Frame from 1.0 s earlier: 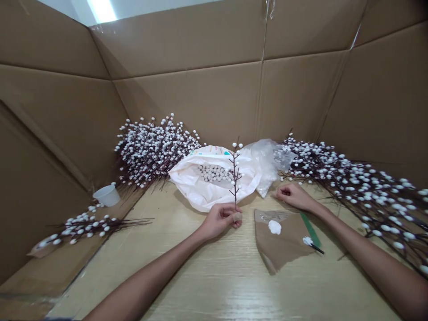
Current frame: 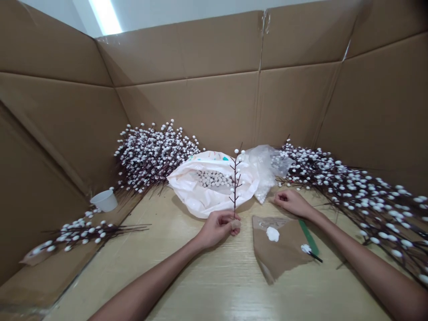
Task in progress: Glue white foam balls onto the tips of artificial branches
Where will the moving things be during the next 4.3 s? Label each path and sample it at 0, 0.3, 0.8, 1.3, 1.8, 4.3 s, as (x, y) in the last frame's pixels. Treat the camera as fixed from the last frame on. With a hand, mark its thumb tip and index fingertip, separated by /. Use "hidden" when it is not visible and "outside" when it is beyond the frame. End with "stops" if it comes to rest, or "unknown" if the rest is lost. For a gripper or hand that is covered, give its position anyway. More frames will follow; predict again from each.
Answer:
right hand: (271, 199)/(284, 206) (272, 199)/(283, 205) (270, 197)/(284, 203) (268, 198)/(283, 204) (269, 198)/(283, 205) (377, 274)/(365, 254)

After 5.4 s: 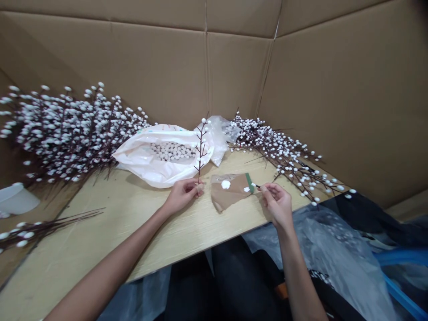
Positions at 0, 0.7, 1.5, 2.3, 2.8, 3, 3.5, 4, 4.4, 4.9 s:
brown artificial branch with a few white balls: (201, 152) (200, 151) (202, 151) (191, 150) (192, 150) (192, 150) (192, 151) (198, 151) (203, 150) (204, 150)
small black glue applicator stick: (258, 187) (259, 176) (258, 172) (201, 161) (202, 164) (203, 163) (207, 156) (216, 147) stops
left hand: (204, 187)/(204, 186) (204, 187)/(203, 186) (207, 188)/(206, 187) (204, 185)/(203, 187) (205, 185)/(205, 186) (205, 185)/(204, 187) (204, 185)/(204, 188) (207, 187)/(206, 191) stops
right hand: (262, 186)/(263, 188) (261, 178)/(262, 176) (257, 180)/(259, 172) (204, 162)/(202, 164) (208, 165)/(204, 166) (209, 164)/(204, 165) (211, 158)/(209, 159) (219, 148)/(218, 150) stops

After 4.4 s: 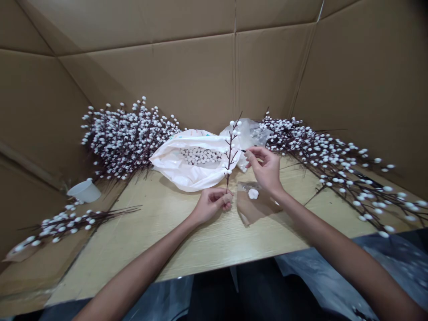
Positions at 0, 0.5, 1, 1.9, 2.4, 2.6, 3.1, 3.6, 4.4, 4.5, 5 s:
brown artificial branch with a few white balls: (230, 153) (231, 154) (231, 154) (231, 153) (231, 153) (231, 153) (232, 152) (234, 152) (236, 154) (237, 154) (241, 156)
small black glue applicator stick: (244, 151) (243, 152) (243, 152) (244, 152) (244, 152) (243, 151) (246, 149) (243, 152) (252, 145) (255, 142) (258, 139)
right hand: (246, 153)/(246, 154) (246, 154)/(245, 155) (246, 154)/(245, 155) (246, 154)/(246, 155) (246, 153)/(246, 155) (246, 154)/(246, 155) (249, 150)/(249, 153) (247, 156)/(244, 154) (254, 148)/(253, 147) (258, 145)/(257, 144) (261, 141)/(260, 142)

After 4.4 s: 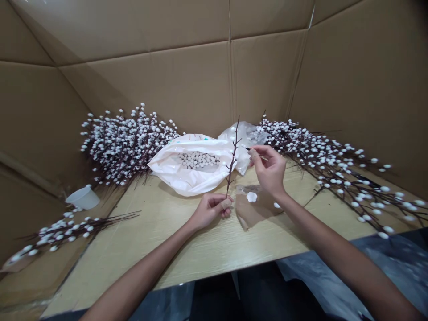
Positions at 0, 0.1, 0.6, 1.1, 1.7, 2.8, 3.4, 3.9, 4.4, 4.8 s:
small black glue applicator stick: (248, 149) (252, 145) (255, 143) stops
right hand: (250, 152)/(250, 151) (254, 149)/(254, 148) (258, 145)/(257, 145) stops

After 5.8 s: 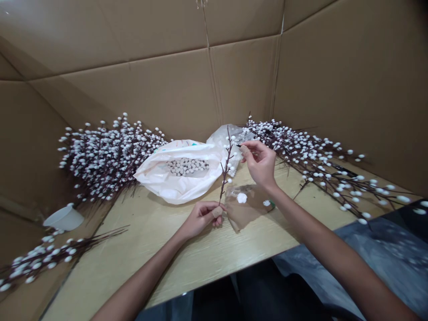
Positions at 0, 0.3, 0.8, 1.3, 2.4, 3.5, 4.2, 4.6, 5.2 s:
brown artificial branch with a few white balls: (226, 166) (226, 166) (226, 166) (227, 167) (234, 165) (236, 166) (235, 167) (237, 169) (239, 170)
small black glue applicator stick: (239, 145) (239, 145) (240, 146) (239, 146) (261, 133) (261, 132) (268, 130) (278, 127) (277, 129)
right hand: (242, 148)/(240, 148) (242, 148)/(241, 148) (242, 148)/(241, 148) (242, 149)/(240, 148) (264, 132)/(263, 132) (262, 133)/(262, 133) (272, 128)/(269, 130) (284, 126)/(279, 128) (283, 127)/(278, 130)

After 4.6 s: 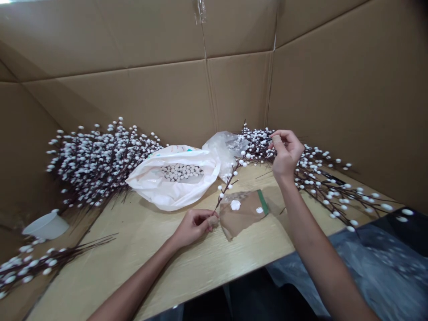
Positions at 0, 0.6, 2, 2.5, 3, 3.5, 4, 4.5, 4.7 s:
brown artificial branch with a few white balls: (231, 176) (233, 177) (230, 173) (224, 169) (216, 168) (211, 169) (211, 169) (203, 173) (196, 174)
small black glue applicator stick: (270, 136) (269, 138) (273, 134) (267, 191) (265, 215) (263, 216) (262, 219) hidden hidden
left hand: (219, 219)/(219, 228) (217, 220)/(220, 226) (218, 217)/(220, 223) (217, 217)/(218, 222) (214, 216)/(217, 216) (213, 217)/(217, 219) (213, 217)/(217, 218) (209, 220)/(216, 221) (206, 220)/(215, 221)
right hand: (276, 136)/(271, 138) (275, 137)/(270, 139) (278, 133)/(275, 134) (271, 195)/(272, 192) (266, 217)/(267, 221) (267, 221)/(268, 225) (265, 225)/(265, 223) (207, 205)/(207, 200) (200, 206)/(197, 204)

